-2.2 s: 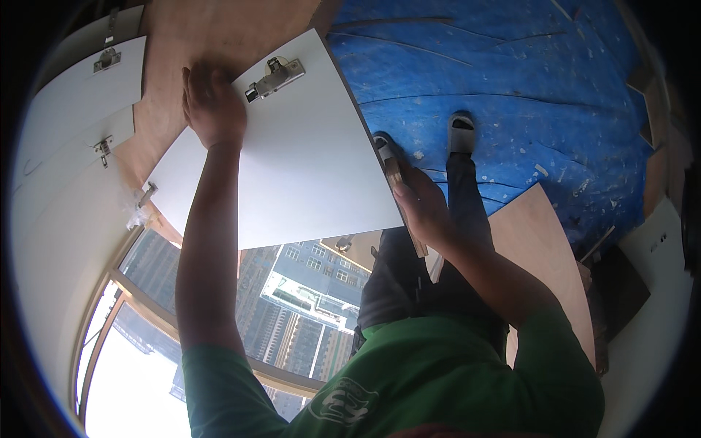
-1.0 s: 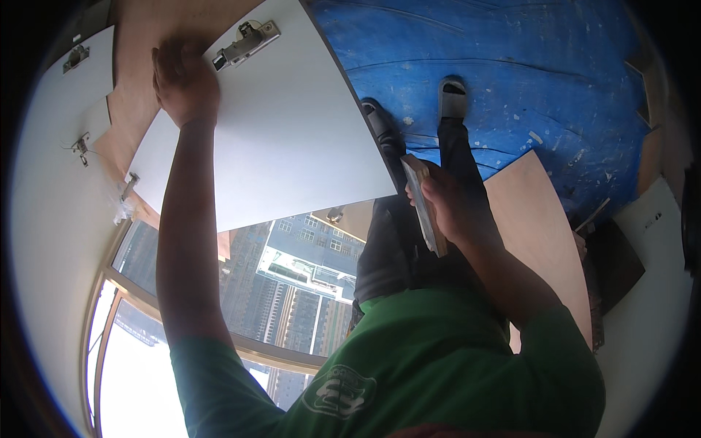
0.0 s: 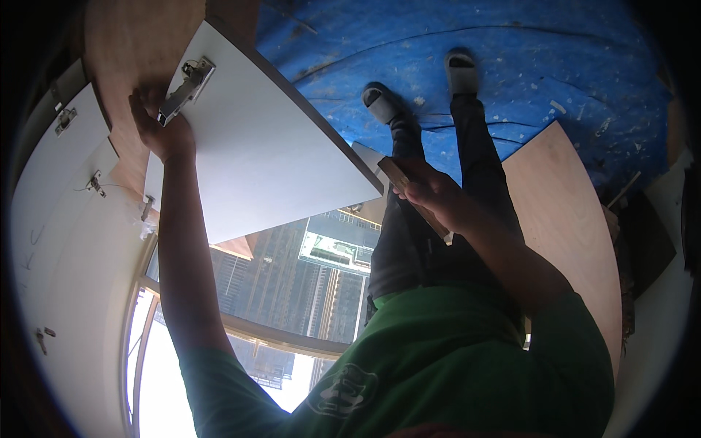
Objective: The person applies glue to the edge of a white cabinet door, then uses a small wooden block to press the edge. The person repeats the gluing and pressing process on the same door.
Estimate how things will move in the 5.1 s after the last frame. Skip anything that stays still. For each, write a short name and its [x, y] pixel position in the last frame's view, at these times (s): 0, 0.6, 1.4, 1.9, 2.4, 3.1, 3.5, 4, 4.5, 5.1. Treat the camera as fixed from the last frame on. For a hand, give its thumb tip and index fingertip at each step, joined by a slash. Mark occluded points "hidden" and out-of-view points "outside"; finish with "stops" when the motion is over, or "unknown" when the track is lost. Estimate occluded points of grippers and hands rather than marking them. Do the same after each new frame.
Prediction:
wooden sanding block with dark face: [412, 195] [388, 189] [300, 80] [366, 175] [373, 183] [426, 119] hidden hidden hidden hidden
left hand: [166, 96]/[135, 92] [161, 99]/[134, 97] [163, 94]/[141, 90] [169, 96]/[156, 84] [168, 90]/[147, 85] [164, 84]/[140, 85] [168, 66]/[141, 70] [165, 74]/[139, 80] [160, 84]/[138, 82] [160, 87]/[137, 88]
right hand: [404, 188]/[390, 166] [373, 166]/[360, 151] [251, 39]/[263, 39] [348, 164]/[349, 136] [354, 177]/[356, 139] [407, 118]/[419, 67] unknown

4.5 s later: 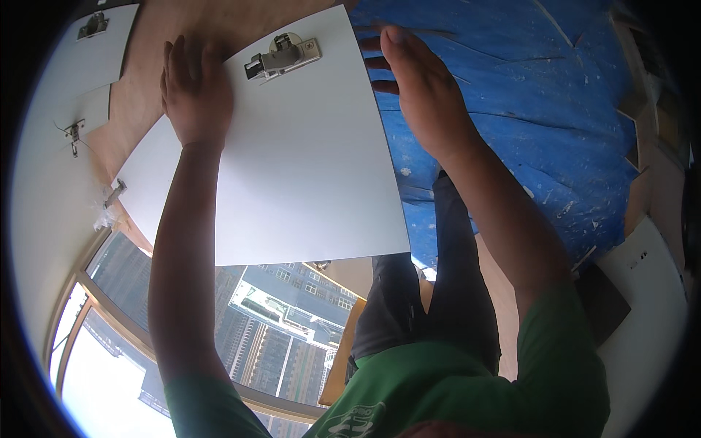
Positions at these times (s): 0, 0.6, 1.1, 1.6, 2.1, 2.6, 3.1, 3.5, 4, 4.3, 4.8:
left hand: [212, 50]/[187, 35] [211, 52]/[181, 41] [220, 52]/[189, 43] [232, 51]/[204, 40] [239, 54]/[205, 44] [236, 73]/[199, 58] [233, 83]/[197, 66] [232, 79]/[197, 61] [232, 62]/[197, 51] [236, 49]/[199, 40] [230, 46]/[193, 35]
right hand: [379, 48]/[370, 46] [378, 165]/[380, 180] [431, 145]/[424, 129] [472, 283]/[480, 273] [490, 196]/[497, 189] unknown

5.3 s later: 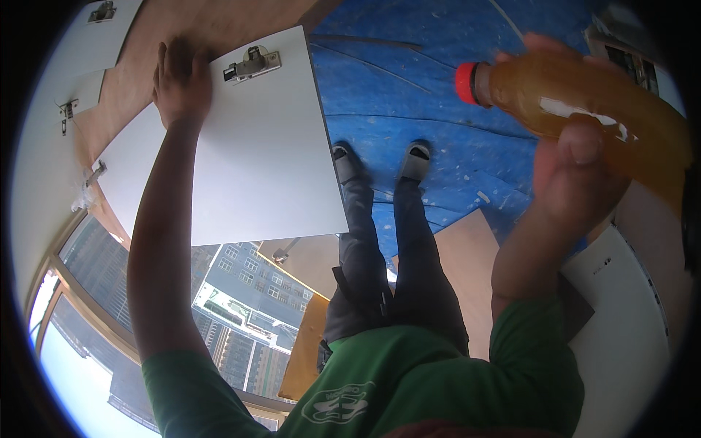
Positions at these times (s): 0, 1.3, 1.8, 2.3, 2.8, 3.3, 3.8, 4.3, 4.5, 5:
red-capped bottle of amber glue: [586, 113] [383, 17] [390, 16] [395, 15] [395, 32] [386, 32] [394, 46] [396, 37] [397, 36] [393, 14]
right hand: [581, 141]/[585, 46] [389, 1]/[370, 4] [378, 1]/[372, 4] [378, 7]/[376, 4] [379, 30]/[371, 24] [391, 25]/[370, 22] [385, 47]/[373, 38] [377, 34]/[370, 26] [379, 35]/[371, 27] [375, 3]/[370, 4]

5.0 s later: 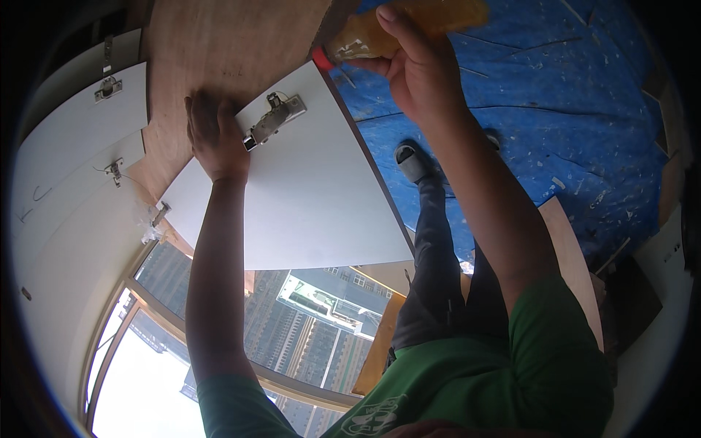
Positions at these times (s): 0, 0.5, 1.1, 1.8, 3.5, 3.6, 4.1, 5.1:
red-capped bottle of amber glue: [405, 26] [405, 24] [436, 68] [421, 72] [430, 80] [431, 79] [433, 87] [434, 81]
right hand: [385, 9]/[383, 7] [375, 3]/[374, 1] [424, 63]/[415, 51] [427, 61]/[406, 54] [438, 67]/[413, 58] [437, 68]/[413, 58] [428, 86]/[410, 68] [418, 80]/[405, 59]

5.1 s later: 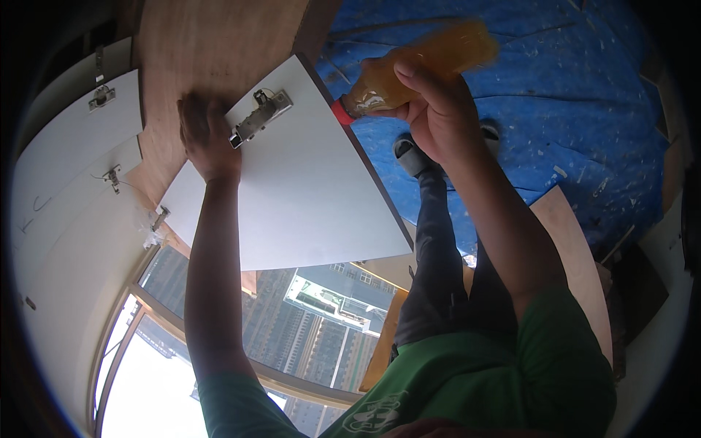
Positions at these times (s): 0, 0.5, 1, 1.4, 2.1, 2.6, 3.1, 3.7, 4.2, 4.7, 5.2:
red-capped bottle of amber glue: [421, 67] [375, 14] [421, 72] [429, 89] [415, 64] [395, 16] [392, 85] [331, 52] outside [411, 63] [373, 3]
left hand: [218, 113]/[214, 99] [218, 112]/[217, 100] [218, 115]/[215, 99] [216, 116]/[213, 100] [218, 113]/[215, 100] [220, 107]/[194, 94] [223, 97]/[192, 90] [221, 97]/[189, 95] [222, 96]/[189, 92] [224, 97]/[194, 89] unknown
right hand: [403, 66]/[390, 47] outside [405, 75]/[393, 60] [417, 90]/[404, 72] [400, 58]/[388, 42] [377, 8]/[376, 6] [351, 129]/[332, 47] [311, 95]/[271, 35] outside [406, 45]/[395, 43] outside

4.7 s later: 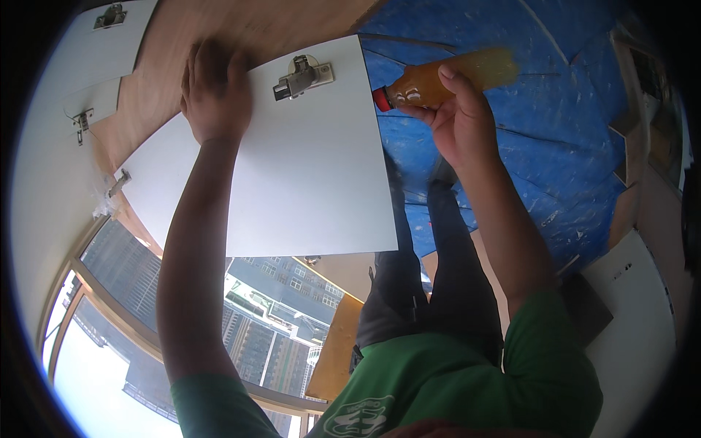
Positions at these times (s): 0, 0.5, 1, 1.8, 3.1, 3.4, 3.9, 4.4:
red-capped bottle of amber glue: [447, 79] [442, 20] [447, 66] [428, 55] [445, 119] [446, 123] [454, 125] [455, 115]
right hand: [452, 63]/[435, 57] outside/[428, 2] [448, 52]/[432, 44] [439, 38]/[418, 33] [461, 111]/[432, 96] [455, 119]/[432, 103] [451, 120]/[436, 99] [445, 113]/[433, 90]

